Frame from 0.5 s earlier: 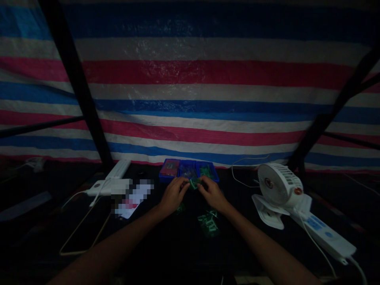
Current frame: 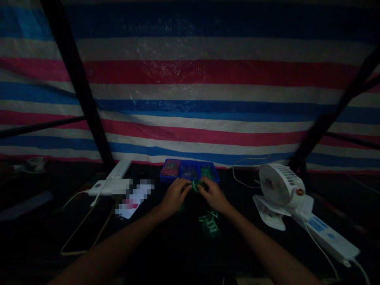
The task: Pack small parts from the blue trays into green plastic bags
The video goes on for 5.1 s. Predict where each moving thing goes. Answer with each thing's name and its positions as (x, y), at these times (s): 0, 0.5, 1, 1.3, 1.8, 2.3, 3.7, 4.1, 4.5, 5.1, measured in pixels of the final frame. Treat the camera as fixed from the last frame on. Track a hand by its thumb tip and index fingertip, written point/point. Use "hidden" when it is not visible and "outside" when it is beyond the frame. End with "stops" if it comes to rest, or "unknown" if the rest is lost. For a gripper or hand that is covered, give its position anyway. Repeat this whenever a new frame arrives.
small green plastic bag: (195, 185) (195, 183) (193, 183) (193, 183) (192, 183) (193, 182) (214, 167) (214, 167) hidden hidden
left hand: (191, 187)/(192, 187) (190, 185)/(190, 185) (187, 182)/(188, 183) (187, 182)/(189, 182) (186, 181)/(190, 179) (189, 184)/(189, 184) (193, 194)/(188, 201) (194, 190)/(188, 198) (194, 189)/(190, 194) (189, 181)/(187, 185)
right hand: (198, 185)/(201, 189) (199, 186)/(198, 186) (200, 185)/(199, 183) (201, 183)/(196, 182) (199, 184)/(198, 182) (198, 184)/(200, 182) (218, 172)/(214, 168) (214, 174)/(214, 165) (216, 173)/(213, 167) (213, 174)/(209, 170)

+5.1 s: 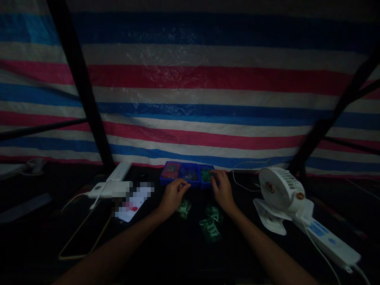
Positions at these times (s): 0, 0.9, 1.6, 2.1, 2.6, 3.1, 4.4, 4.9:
small green plastic bag: (184, 209) (184, 209) (193, 195) (196, 194) (195, 184) stops
left hand: (190, 183)/(187, 188) (194, 196)/(193, 197) (191, 191)/(189, 189) (192, 192)/(196, 190) (188, 186)/(194, 185) (189, 187)/(194, 186) (189, 185)/(190, 190) (190, 187)/(191, 187)
right hand: (213, 177)/(209, 173) (213, 177)/(209, 175) (214, 176)/(209, 174) (211, 177)/(207, 176) (198, 189)/(195, 178) (200, 186)/(199, 184) (200, 184)/(200, 189) (201, 185)/(202, 186)

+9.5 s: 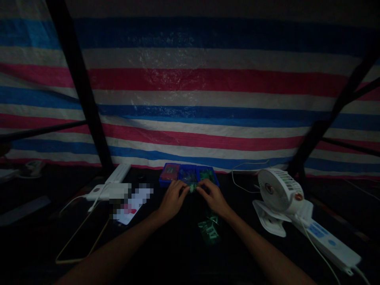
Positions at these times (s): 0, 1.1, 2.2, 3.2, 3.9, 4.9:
left hand: (189, 188)/(188, 191) (187, 189)/(189, 186) (188, 189)/(189, 186) (186, 187)/(190, 182) (189, 189)/(192, 189) (189, 188)/(192, 192)

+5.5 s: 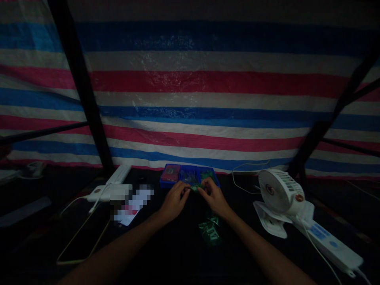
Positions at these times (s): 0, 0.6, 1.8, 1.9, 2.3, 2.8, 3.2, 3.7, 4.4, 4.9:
small green plastic bag: (194, 188) (208, 178) hidden hidden hidden hidden hidden hidden hidden hidden
small green plastic bag: (210, 234) (210, 234) (210, 234) (211, 233) (213, 232) (206, 214) (200, 203) (192, 193) (192, 186) (192, 187)
left hand: (189, 190)/(191, 189) (189, 190)/(192, 190) (207, 240)/(207, 214) (207, 246)/(209, 217) (206, 229)/(214, 217) (204, 223)/(204, 214) (196, 200)/(195, 204) (187, 188)/(189, 191) (185, 188)/(187, 182) (190, 190)/(189, 193)
right hand: (199, 189)/(201, 187) (216, 177)/(215, 178) (213, 178)/(213, 174) (213, 178)/(213, 174) (213, 178)/(213, 174) (213, 178)/(213, 174) (211, 179)/(210, 177) (197, 191)/(197, 191) (203, 186)/(199, 187) (201, 186)/(199, 189)

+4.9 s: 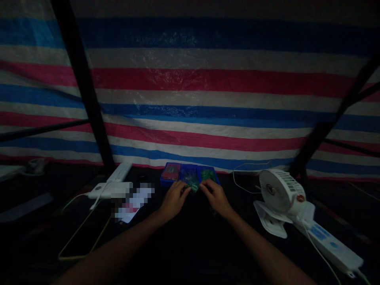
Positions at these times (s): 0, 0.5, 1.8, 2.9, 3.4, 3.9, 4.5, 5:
left hand: (190, 189)/(190, 192) (190, 188)/(191, 193) (190, 188)/(191, 192) (190, 188)/(191, 190) (190, 189)/(191, 191) (190, 189)/(191, 190) (190, 189)/(191, 189) (187, 188)/(190, 180)

